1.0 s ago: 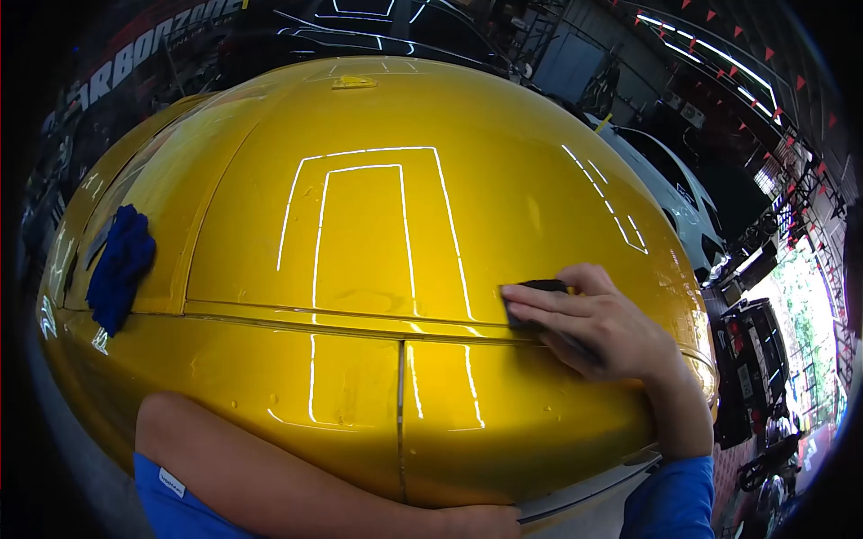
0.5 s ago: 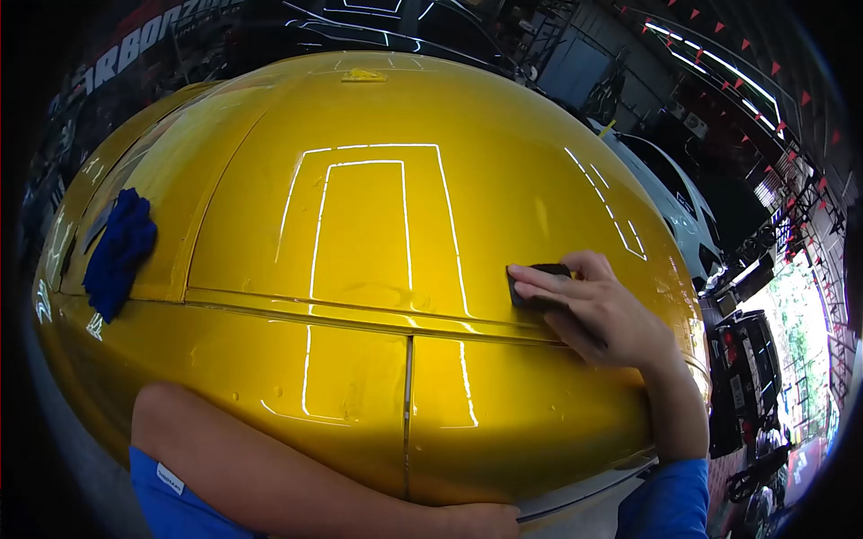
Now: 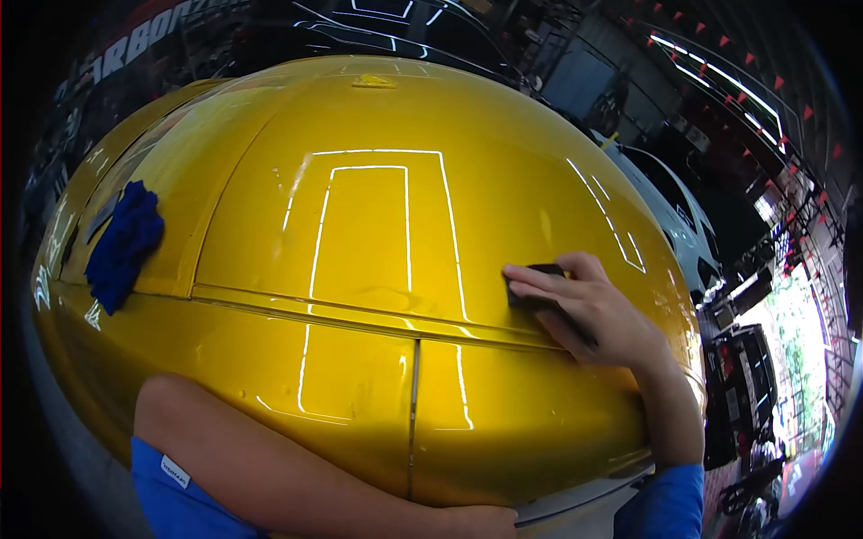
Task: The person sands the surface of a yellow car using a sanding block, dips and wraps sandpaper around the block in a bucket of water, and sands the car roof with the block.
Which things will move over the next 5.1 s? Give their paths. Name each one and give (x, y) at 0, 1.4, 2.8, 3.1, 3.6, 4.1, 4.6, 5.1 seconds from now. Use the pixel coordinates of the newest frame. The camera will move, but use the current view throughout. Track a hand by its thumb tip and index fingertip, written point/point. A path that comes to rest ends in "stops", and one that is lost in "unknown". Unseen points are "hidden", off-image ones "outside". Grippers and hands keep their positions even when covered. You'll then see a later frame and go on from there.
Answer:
sanding block with black sandpaper: (535, 287) (537, 288) (541, 301) (548, 310) (545, 309) (537, 288) (543, 299) (559, 310)
right hand: (547, 324)/(523, 292) (545, 322)/(523, 292) (555, 338)/(530, 304) (556, 343)/(530, 310) (561, 345)/(531, 313) (551, 321)/(524, 287) (547, 333)/(526, 302) (556, 340)/(538, 314)

